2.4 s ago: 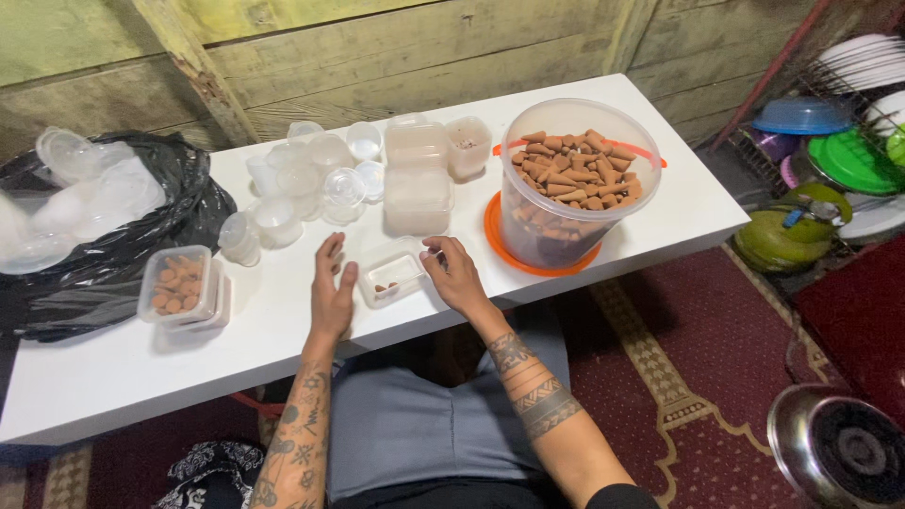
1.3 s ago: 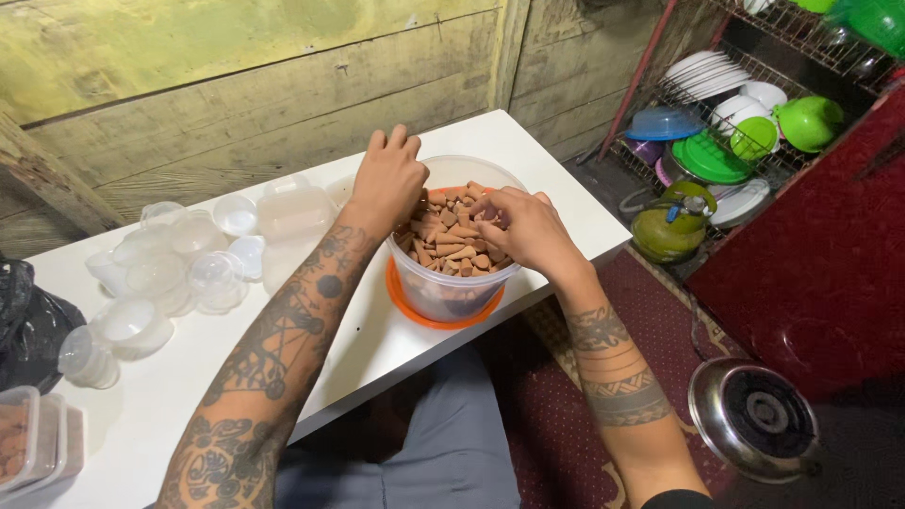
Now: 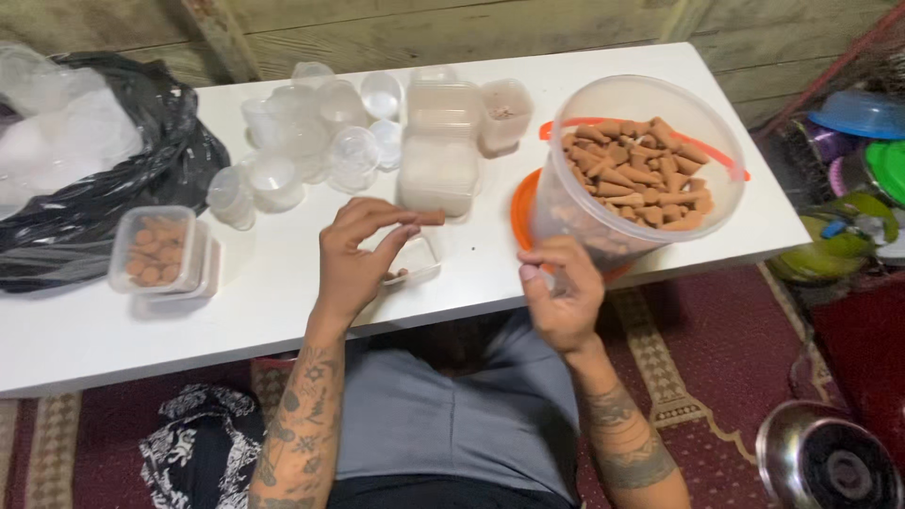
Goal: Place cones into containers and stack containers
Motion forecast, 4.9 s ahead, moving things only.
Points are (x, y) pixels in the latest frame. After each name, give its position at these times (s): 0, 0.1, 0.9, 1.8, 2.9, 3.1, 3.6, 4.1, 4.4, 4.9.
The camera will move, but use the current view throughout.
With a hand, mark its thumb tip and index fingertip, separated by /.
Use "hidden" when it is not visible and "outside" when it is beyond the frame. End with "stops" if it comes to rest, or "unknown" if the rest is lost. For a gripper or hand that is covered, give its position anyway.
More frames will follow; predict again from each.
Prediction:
brown incense cone: (428, 218) (405, 236) (403, 253) stops
left hand: (417, 228)/(415, 217) (393, 245)/(392, 236) (391, 259)/(388, 239) (390, 257)/(393, 250) stops
right hand: (524, 264)/(521, 255) (478, 277)/(475, 268) (411, 264)/(412, 243) (412, 258)/(415, 247) (410, 264)/(413, 244) (412, 259)/(412, 245) (413, 253)/(413, 248) (412, 258)/(414, 244) stops

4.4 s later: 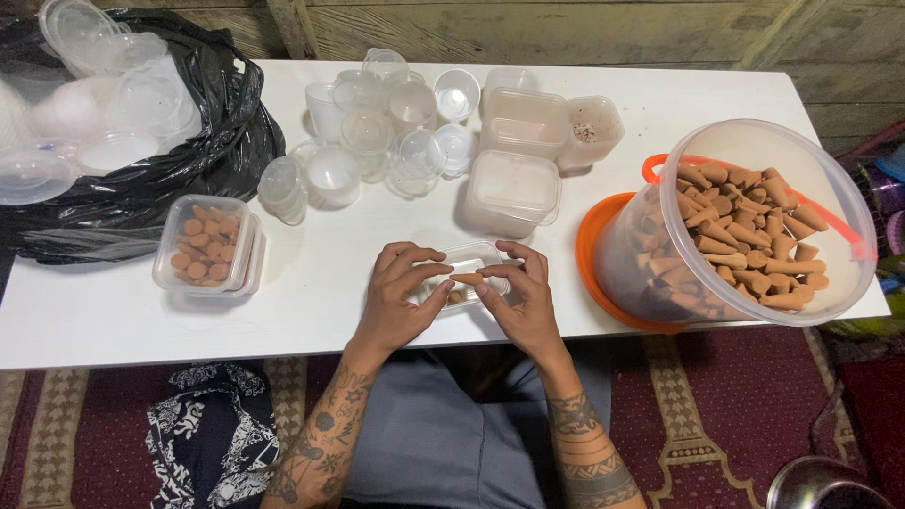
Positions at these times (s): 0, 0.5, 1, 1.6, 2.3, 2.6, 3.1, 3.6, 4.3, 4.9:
left hand: (451, 281)/(452, 272) (452, 279)/(452, 275) (453, 280)/(452, 279) (454, 284)/(451, 282) (457, 287)/(455, 278) (455, 287)/(452, 283) (456, 290)/(454, 288) (471, 288)/(471, 283) (464, 321)/(480, 296) (466, 315)/(463, 271)
right hand: (477, 285)/(479, 273) (473, 290)/(479, 274) (473, 291)/(477, 270) (481, 285)/(480, 267) (480, 283)/(477, 275) (478, 284)/(475, 270) (493, 275)/(491, 259) (499, 273)/(494, 259) (503, 265)/(497, 255) (503, 267)/(498, 256)

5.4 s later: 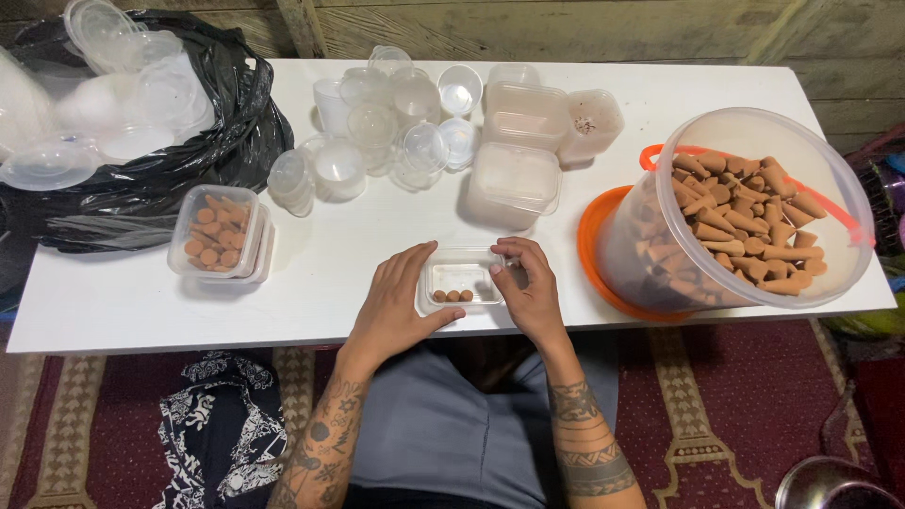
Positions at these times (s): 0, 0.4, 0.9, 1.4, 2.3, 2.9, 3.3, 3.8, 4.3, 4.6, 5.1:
left hand: (463, 315)/(435, 244) (456, 309)/(433, 244) (455, 308)/(434, 243) (457, 310)/(438, 263) (450, 306)/(442, 274) (451, 307)/(442, 267) (452, 308)/(438, 255) (452, 305)/(438, 255) (456, 311)/(437, 255) (457, 315)/(430, 255) (421, 227)/(408, 206)
right hand: (492, 265)/(493, 249) (483, 272)/(500, 238) (482, 273)/(499, 238) (490, 266)/(501, 239) (490, 266)/(502, 237) (485, 269)/(495, 242) (484, 269)/(494, 241) (485, 272)/(493, 243) (486, 272)/(497, 239) (509, 260)/(519, 235) (768, 319)/(767, 300)

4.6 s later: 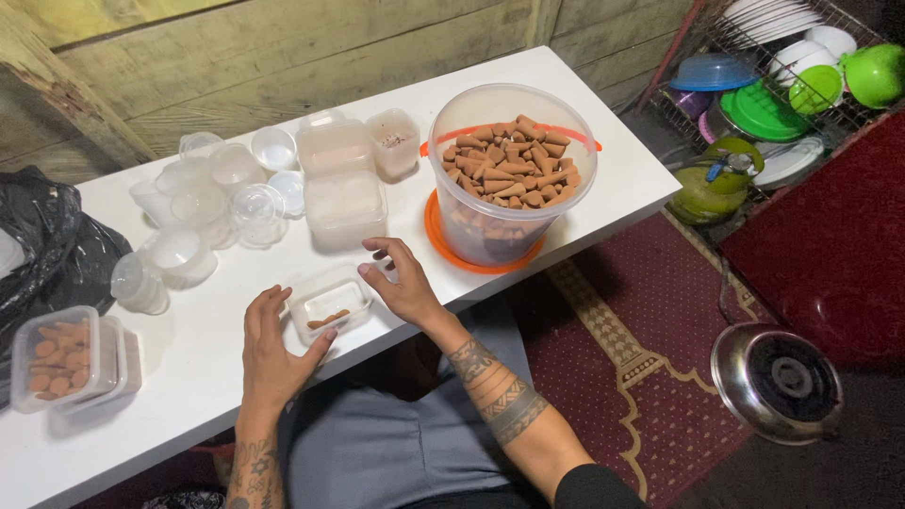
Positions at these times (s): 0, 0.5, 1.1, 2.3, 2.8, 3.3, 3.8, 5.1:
brown incense cone: hidden hidden hidden (505, 132) (301, 292) (317, 277) (321, 289) (328, 287)
left hand: (335, 334)/(289, 292) (261, 270)/(244, 257) (504, 167)/(506, 160) (455, 165)/(444, 126) (296, 303)/(289, 281) (305, 295)/(293, 276) (315, 297)/(309, 285) (318, 302)/(308, 286)
right hand: (360, 269)/(365, 245) (528, 228)/(521, 215) (544, 163)/(542, 155) (513, 137)/(532, 147) (325, 291)/(323, 286) (333, 271)/(334, 269) (339, 281)/(343, 281) (339, 283)/(343, 280)

